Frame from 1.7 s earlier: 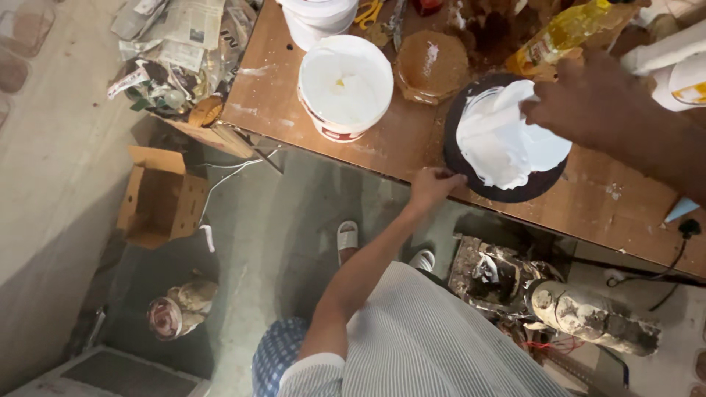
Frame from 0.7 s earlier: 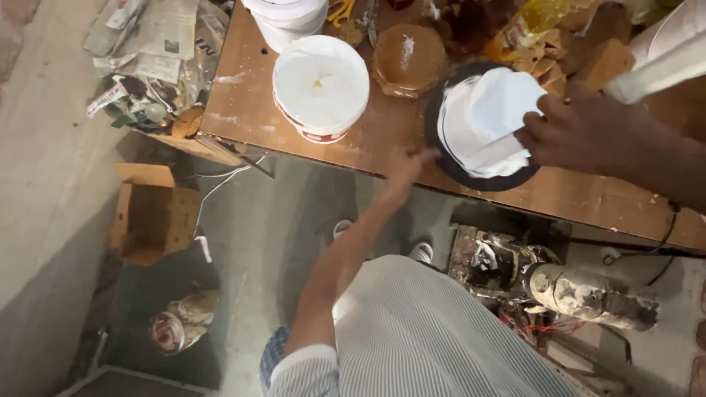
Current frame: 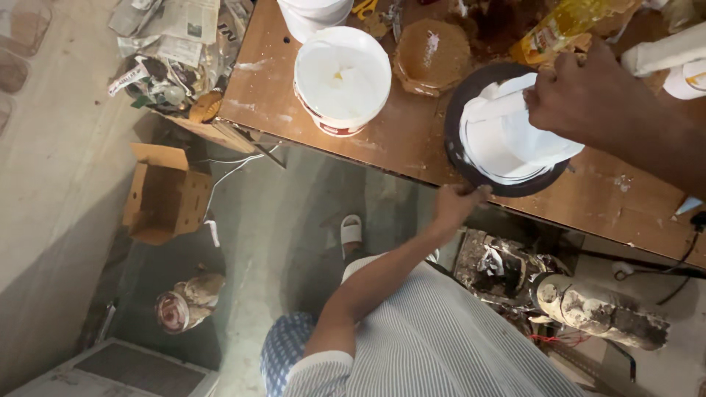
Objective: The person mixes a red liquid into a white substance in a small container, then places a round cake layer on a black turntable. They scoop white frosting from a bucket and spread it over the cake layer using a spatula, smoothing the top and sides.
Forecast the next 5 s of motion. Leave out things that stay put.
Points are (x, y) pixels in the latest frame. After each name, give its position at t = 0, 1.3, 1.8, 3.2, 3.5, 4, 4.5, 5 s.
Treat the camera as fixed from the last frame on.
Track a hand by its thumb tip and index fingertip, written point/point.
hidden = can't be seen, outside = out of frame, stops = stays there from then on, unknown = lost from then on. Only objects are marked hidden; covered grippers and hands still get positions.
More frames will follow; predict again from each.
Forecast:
long icing spatula with white handle: (541, 95) (477, 107) (421, 158) (445, 211) (417, 184) (386, 205) (427, 220) (417, 186)
white frosting bucket with red label: (342, 81) (338, 89) (361, 128) (355, 125) (368, 137) (363, 136) (351, 125) (365, 137)
left hand: (488, 190)/(484, 197) (330, 123)/(323, 125) (334, 167)/(322, 147) (334, 161)/(321, 145) (339, 177)/(331, 153) (339, 179)/(327, 159) (339, 165)/(325, 149) (339, 174)/(330, 149)
right hand: (556, 99)/(549, 89) (494, 141)/(478, 115) (410, 163)/(399, 149) (455, 234)/(437, 208) (422, 195)/(404, 174) (395, 210)/(393, 208) (438, 239)/(426, 215) (416, 197)/(408, 180)

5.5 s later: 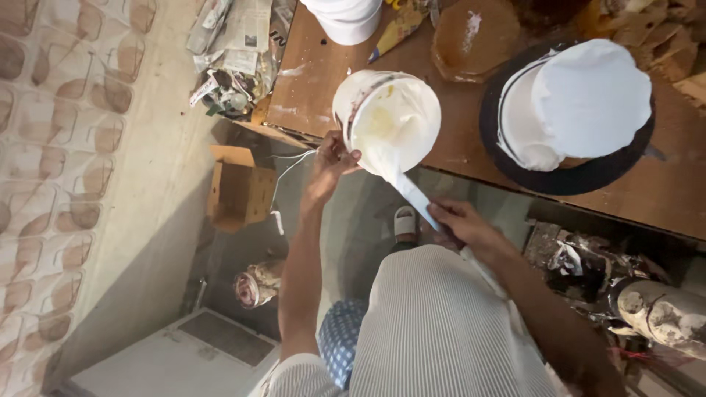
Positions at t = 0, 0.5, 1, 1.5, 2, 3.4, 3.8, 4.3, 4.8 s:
long icing spatula with white handle: (428, 210) (473, 188) (432, 118) (422, 162) (453, 173) (593, 100) (611, 110) (620, 55) (606, 96)
white frosting bucket with red label: (387, 120) (377, 109) (375, 135) (374, 114) (389, 132) (364, 66) stops
round white frosted cake: (576, 104) (576, 104) (576, 104) (576, 104) (576, 104) (576, 104) (573, 93) (583, 94) (576, 88)
black round turntable: (566, 120) (566, 120) (566, 120) (566, 120) (566, 120) (566, 120) (565, 110) (575, 107) (566, 103)
left hand: (359, 153)/(352, 138) (350, 147)/(341, 131) (359, 146)/(354, 122) (348, 132)/(342, 121) (365, 164)/(361, 136) (490, 122)/(494, 124) (507, 139)/(506, 142) (520, 136)/(519, 145) (502, 123)/(501, 130)
right hand: (434, 204)/(424, 202) (482, 217)/(467, 186) (429, 138)/(426, 113) (434, 190)/(423, 170) (462, 198)/(439, 171) (630, 112)/(587, 91) (645, 107)/(627, 91) (641, 63)/(631, 41) (639, 95)/(611, 79)

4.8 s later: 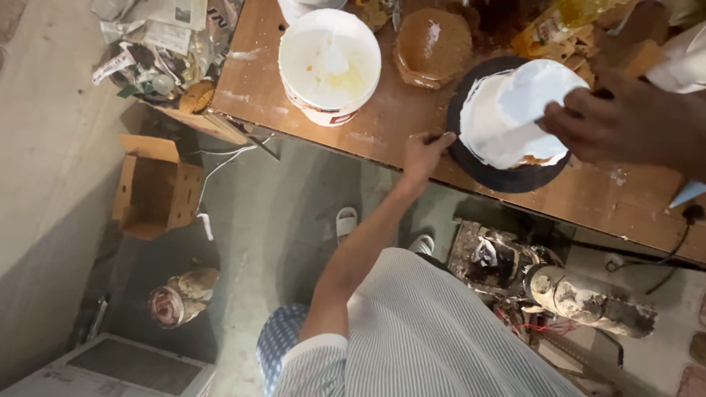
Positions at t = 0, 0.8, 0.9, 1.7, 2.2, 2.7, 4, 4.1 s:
long icing spatula with white handle: (546, 124) (564, 138) (559, 125) (422, 162) (402, 182) (471, 195) (545, 110) (551, 132)
white frosting bucket with red label: (330, 67) (330, 67) (330, 67) (359, 126) (363, 126) (349, 78) stops
round white frosted cake: (522, 114) (530, 113) (531, 116) (536, 130) (536, 130) (536, 130) (525, 120) (525, 120)
black round turntable: (511, 126) (514, 124) (517, 127) (520, 139) (520, 139) (520, 139) (515, 130) (512, 129)
left hand: (453, 139)/(451, 145) (452, 122)/(447, 129) (453, 129)/(448, 137) (340, 164)/(322, 144) (333, 168)/(318, 146) (364, 142)/(370, 142) (466, 166)/(465, 169) (459, 157)/(457, 161)
right hand: (571, 125)/(550, 109) (586, 143)/(560, 126) (578, 128)/(556, 106) (421, 170)/(411, 156) (407, 186)/(398, 173) (493, 211)/(478, 205) (575, 124)/(556, 116) (579, 134)/(554, 123)

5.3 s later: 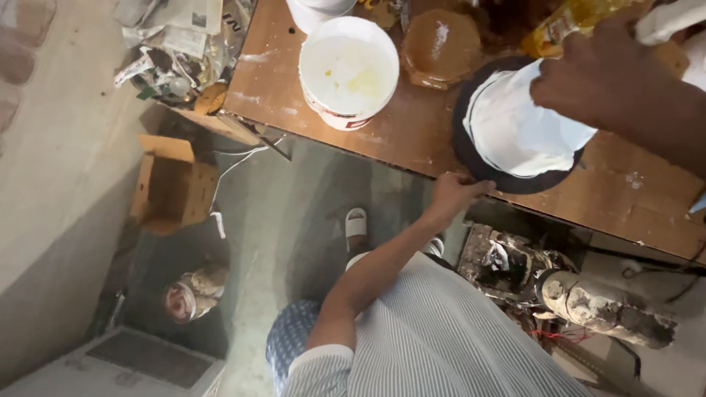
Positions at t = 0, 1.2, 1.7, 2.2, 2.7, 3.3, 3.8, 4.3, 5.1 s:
long icing spatula with white handle: (552, 75) (562, 139) (562, 146) (653, 109) (563, 198) (547, 202) (548, 196) (543, 196) (366, 109)
white frosting bucket with red label: (349, 73) (349, 73) (349, 73) (349, 73) (349, 73) (349, 73) (349, 73) (349, 73) (319, 72)
round white frosted cake: (528, 119) (522, 113) (524, 113) (482, 127) (494, 114) (504, 122) (504, 119) (501, 118) (492, 122)
black round turntable: (518, 127) (507, 124) (506, 122) (474, 137) (481, 125) (492, 132) (494, 127) (492, 126) (481, 129)
left hand: (490, 185)/(483, 192) (435, 119)/(433, 117) (424, 130)/(426, 129) (425, 92)/(424, 93) (498, 237)/(504, 223) (506, 243)/(530, 214) (509, 246)/(532, 213) (511, 247)/(530, 215) (315, 122)/(322, 122)
right hand: (573, 93)/(568, 87) (589, 146)/(572, 130) (592, 155)/(569, 138) (677, 144)/(669, 125) (570, 212)/(566, 201) (554, 215)/(548, 203) (551, 215)/(549, 203) (545, 216)/(548, 206) (378, 131)/(376, 119)

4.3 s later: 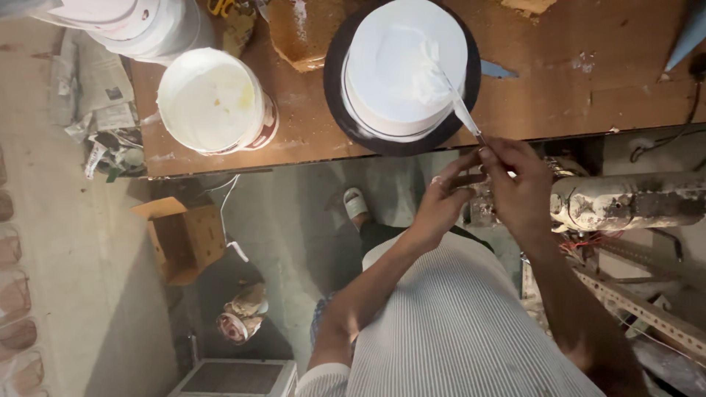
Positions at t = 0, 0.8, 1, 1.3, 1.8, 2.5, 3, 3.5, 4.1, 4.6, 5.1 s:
long icing spatula with white handle: (477, 132) (262, 124) (273, 138) (321, 166) (417, 156) (463, 123) (469, 132) (469, 135) (467, 137) stops
white frosting bucket with red label: (216, 101) (202, 109) (205, 115) (204, 112) (221, 100) stops
round white frosted cake: (403, 68) (393, 78) (393, 78) (393, 78) (415, 66) (388, 76) (409, 70) stops
black round turntable: (402, 78) (389, 88) (389, 88) (389, 88) (411, 75) (389, 85) (407, 82) stops
left hand: (470, 194)/(478, 154) (230, 154)/(244, 148) (217, 152)/(229, 152) (221, 151)/(229, 149) (339, 88)/(342, 83) (420, 187)/(427, 176) (392, 171)/(397, 168) (430, 184)/(432, 176) (399, 176)/(406, 170) (411, 183)/(418, 186) (414, 180)/(420, 177)
right hand: (485, 154)/(486, 140) (283, 140)/(277, 129) (289, 152)/(271, 136) (332, 182)/(313, 163) (431, 190)/(426, 176) (474, 152)/(475, 133) (472, 159)/(474, 140) (470, 160)/(471, 139) (468, 164)/(469, 143) stops

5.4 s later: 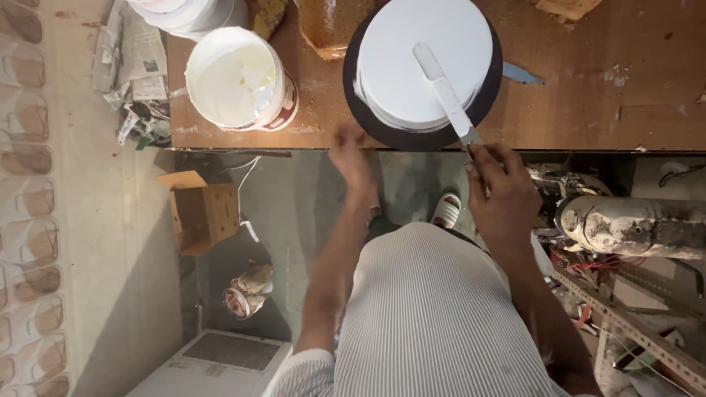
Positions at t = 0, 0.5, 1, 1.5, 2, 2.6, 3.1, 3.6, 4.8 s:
long icing spatula with white handle: (469, 137) (468, 137) (466, 136) (467, 135) (464, 136) (484, 122) (534, 117) (522, 82) (508, 79)
left hand: (366, 128)/(368, 126) (354, 137)/(364, 136) (381, 158)/(389, 156) (386, 160)/(395, 158) (390, 162)/(398, 160) (404, 138)/(405, 150) (411, 146)/(411, 155) stops
right hand: (470, 166)/(473, 144) (468, 167)/(473, 145) (466, 166)/(471, 145) (467, 165)/(471, 144) (464, 165)/(468, 143) (484, 154)/(491, 130) (525, 146)/(538, 129) (516, 110)/(523, 89) (506, 108)/(514, 88)

